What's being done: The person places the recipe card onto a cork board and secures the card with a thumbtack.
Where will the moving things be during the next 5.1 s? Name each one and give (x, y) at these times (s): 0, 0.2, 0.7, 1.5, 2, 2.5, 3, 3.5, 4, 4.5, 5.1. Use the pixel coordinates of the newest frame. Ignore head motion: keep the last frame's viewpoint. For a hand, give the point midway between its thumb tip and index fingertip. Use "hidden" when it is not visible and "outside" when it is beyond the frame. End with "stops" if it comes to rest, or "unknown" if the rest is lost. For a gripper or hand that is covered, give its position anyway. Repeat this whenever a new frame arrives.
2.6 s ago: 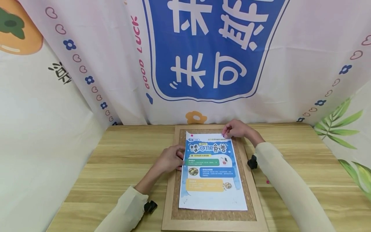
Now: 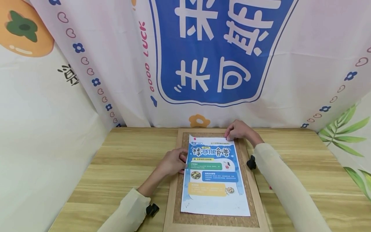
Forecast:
right hand: (221, 138) (221, 138) (221, 138) (221, 137) (221, 138) (220, 138) (220, 137) (222, 137) (237, 141) (249, 151) (262, 166)

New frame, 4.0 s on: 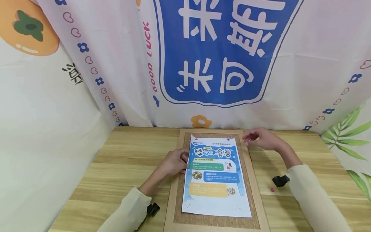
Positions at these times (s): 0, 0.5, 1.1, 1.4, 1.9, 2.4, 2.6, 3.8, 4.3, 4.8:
pink thumbtack: (273, 189) (273, 189) (273, 189) (273, 189) (273, 189) (273, 189) (272, 190) (272, 190) (268, 187) (259, 182)
right hand: (239, 142) (251, 153) (264, 167) (267, 172) (269, 182) (267, 188) (266, 188) (265, 189) (261, 187) (251, 182)

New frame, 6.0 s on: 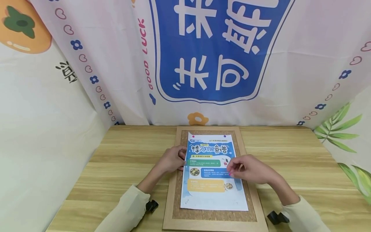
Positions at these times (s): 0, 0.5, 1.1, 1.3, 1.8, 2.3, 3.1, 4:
pink thumbtack: (230, 174) (220, 176) (212, 181) (209, 184) (203, 188) (197, 195) (189, 201) (187, 200)
right hand: (224, 174) (215, 177) (206, 181) (204, 183) (198, 189) (191, 196) (183, 201) (183, 200)

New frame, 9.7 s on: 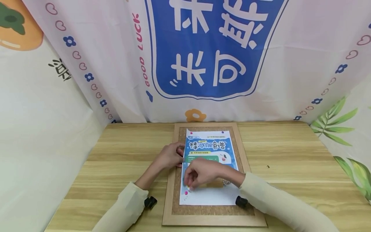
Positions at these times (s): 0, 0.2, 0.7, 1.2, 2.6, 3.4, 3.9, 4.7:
right hand: (184, 187) (189, 182) (209, 172) (224, 166) (259, 159) (262, 163) (262, 168) (257, 167)

